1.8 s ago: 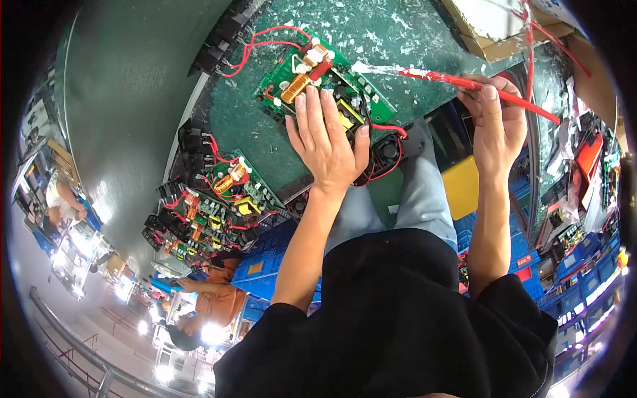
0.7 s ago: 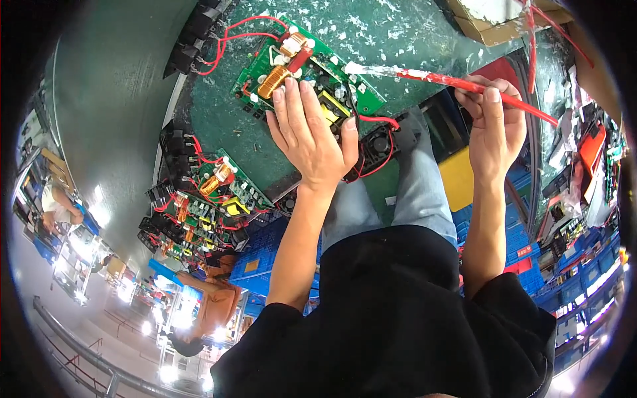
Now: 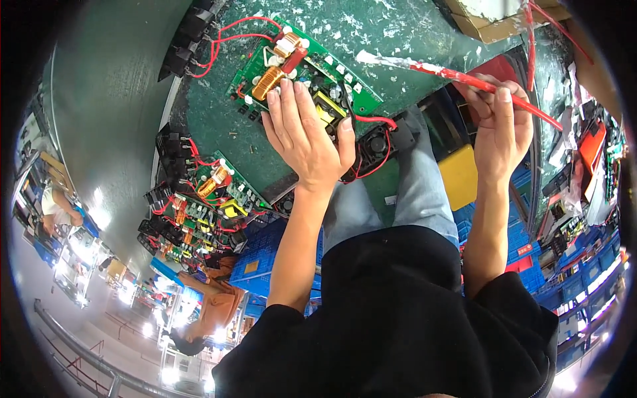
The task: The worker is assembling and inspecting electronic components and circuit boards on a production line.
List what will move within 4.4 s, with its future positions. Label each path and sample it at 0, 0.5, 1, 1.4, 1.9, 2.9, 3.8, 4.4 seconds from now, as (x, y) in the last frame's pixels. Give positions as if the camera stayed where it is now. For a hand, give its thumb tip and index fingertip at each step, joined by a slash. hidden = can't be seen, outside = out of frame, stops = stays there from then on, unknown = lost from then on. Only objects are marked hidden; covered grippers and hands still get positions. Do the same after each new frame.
red-handled paste brush: (461, 78) (455, 93) (453, 102) (488, 96) (536, 11) (526, 0) stops
green circuit board with wired black panels: hidden (299, 86) (298, 85) (300, 82) (305, 81) (317, 69) (315, 71) (323, 72)
right hand: (503, 90)/(497, 82) (498, 102)/(490, 90) (499, 110)/(492, 97) (538, 129)/(537, 116) (546, 35)/(531, 21) (301, 89)/(312, 76) (285, 76)/(292, 65) (269, 66)/(286, 54)

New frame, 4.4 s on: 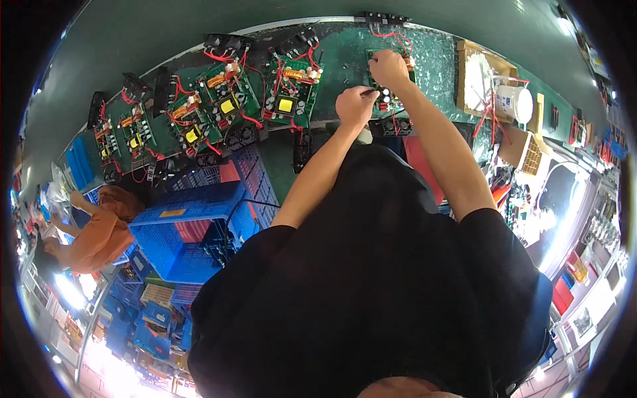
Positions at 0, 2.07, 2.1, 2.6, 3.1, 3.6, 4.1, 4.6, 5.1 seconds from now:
green circuit board with wired black panels: (391, 84) (378, 75) (378, 75) (381, 75) (382, 72) (392, 74) (394, 79) (250, 53) (100, 134)
left hand: (380, 93)/(374, 90) (357, 63)/(355, 67) (357, 63)/(355, 66) (362, 112)/(352, 115) (360, 85)/(363, 90) (375, 88)/(376, 90) (371, 100)/(373, 102) (221, 112)/(226, 83) (102, 162)/(106, 142)
right hand: (370, 60)/(376, 63) (395, 107)/(401, 105) (395, 107)/(401, 105) (393, 108)/(395, 110) (404, 93)/(399, 96) (423, 94)/(421, 100) (425, 119)/(420, 105) (329, 109)/(329, 77) (137, 131)/(136, 114)

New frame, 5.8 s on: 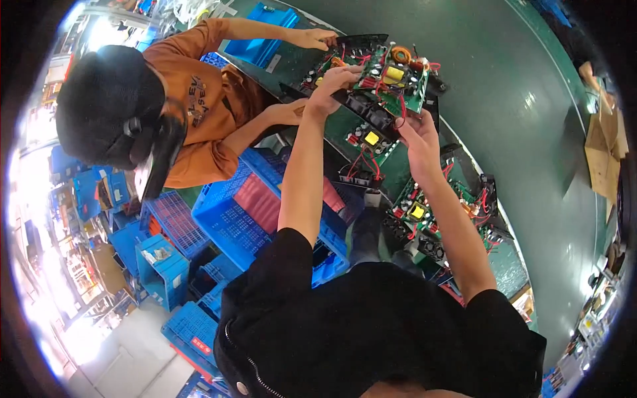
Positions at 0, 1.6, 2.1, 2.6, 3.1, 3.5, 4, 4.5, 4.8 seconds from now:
green circuit board with wired black panels: (395, 76) (331, 73) (339, 66) stops
green circuit board with wired black panels: (443, 200) (443, 200) (443, 200) (444, 205) (462, 229) (477, 253) (475, 247) (478, 260) (484, 270)
left hand: (348, 88)/(359, 68) (358, 106)/(353, 100) (442, 257)/(436, 249) (434, 242)/(431, 238) (452, 250)/(448, 248) (468, 268)/(463, 267) (459, 268)/(457, 272) (463, 287)/(458, 289) (468, 291)/(464, 295)
right hand: (399, 119)/(403, 108) (350, 159)/(350, 159) (454, 265)/(450, 263) (438, 238)/(431, 242) (469, 276)/(464, 269) (480, 286)/(476, 283) (477, 291)/(475, 291) (467, 297)/(470, 296) (484, 309)/(478, 306)

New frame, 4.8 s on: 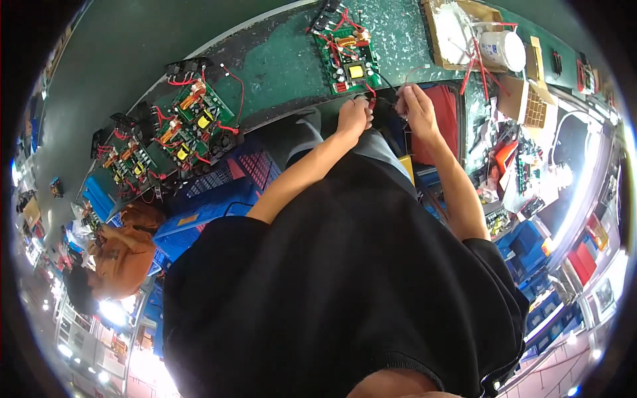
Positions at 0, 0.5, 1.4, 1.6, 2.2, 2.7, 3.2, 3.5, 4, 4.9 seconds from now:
green circuit board with wired black panels: (351, 62) (358, 61) (351, 70) (351, 70) (351, 68) (351, 69) (351, 70) (351, 70) (351, 70) (353, 76)
left hand: (365, 99)/(369, 106) (348, 90)/(349, 84) (357, 95)/(360, 102) (356, 97)/(356, 102) (350, 92)/(340, 91) (349, 94)/(341, 95) (340, 105)/(351, 102) (345, 107)/(365, 103) (352, 116)/(352, 111) (355, 94)/(351, 94)
right hand: (405, 90)/(397, 96) (388, 86)/(382, 84) (366, 99)/(368, 94) (371, 98)/(369, 94) (368, 87)/(365, 83) (371, 86)/(366, 82) (367, 102)/(363, 91) (356, 124)/(357, 113) (361, 115)/(363, 110) (372, 87)/(365, 82)

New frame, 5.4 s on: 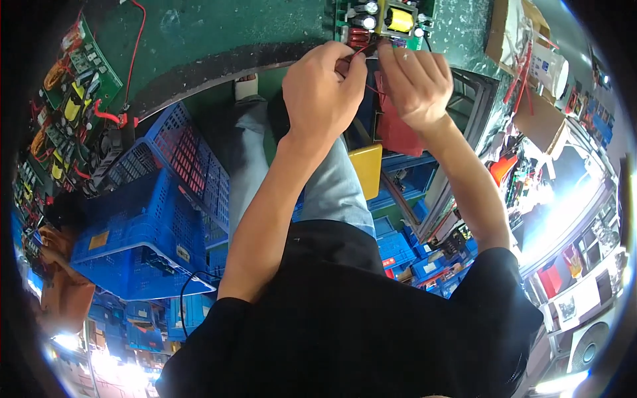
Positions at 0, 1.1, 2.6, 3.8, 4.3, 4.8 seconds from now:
green circuit board with wired black panels: (386, 16) outside (390, 10) stops
white glue tube: hidden hidden (391, 72) (370, 80) (368, 73) (364, 73)
left hand: (362, 58)/(352, 57) (341, 36)/(308, 18) (360, 55)/(346, 46) (354, 57)/(333, 49) stops
right hand: (392, 63)/(387, 47) (504, 138)/(498, 135) (385, 57)/(392, 66) (397, 64)/(376, 65) (397, 62)/(373, 61) (394, 58)/(372, 59)

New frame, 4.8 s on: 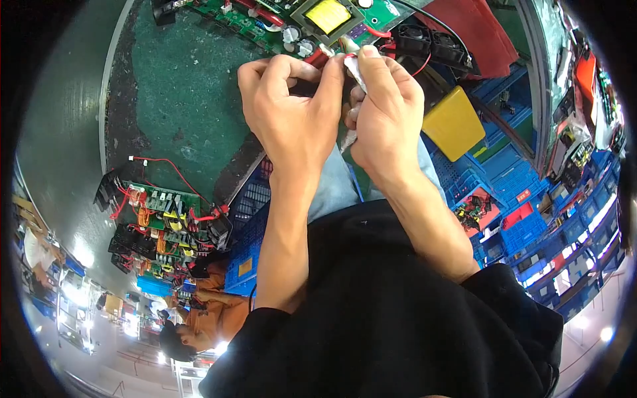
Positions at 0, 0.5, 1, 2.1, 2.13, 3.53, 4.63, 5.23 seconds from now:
green circuit board with wired black panels: (314, 15) (315, 16) (317, 18) (294, 7) (294, 7) (298, 3) outside outside
white glue tube: (356, 85) (363, 83) (362, 80) (370, 83) (369, 83) (392, 100) hidden hidden
left hand: (338, 66)/(315, 76) (344, 72)/(311, 77) (338, 69)/(310, 77) (347, 69)/(320, 76) (343, 67)/(317, 74) (340, 61)/(318, 70) (230, 47)/(218, 36) (287, 34)/(279, 31)
right hand: (373, 45)/(355, 60) (379, 44)/(361, 61) (377, 43)/(362, 57) (384, 53)/(375, 75) (382, 50)/(372, 73) (412, 65)/(403, 87) (466, 9)/outside (276, 1)/outside

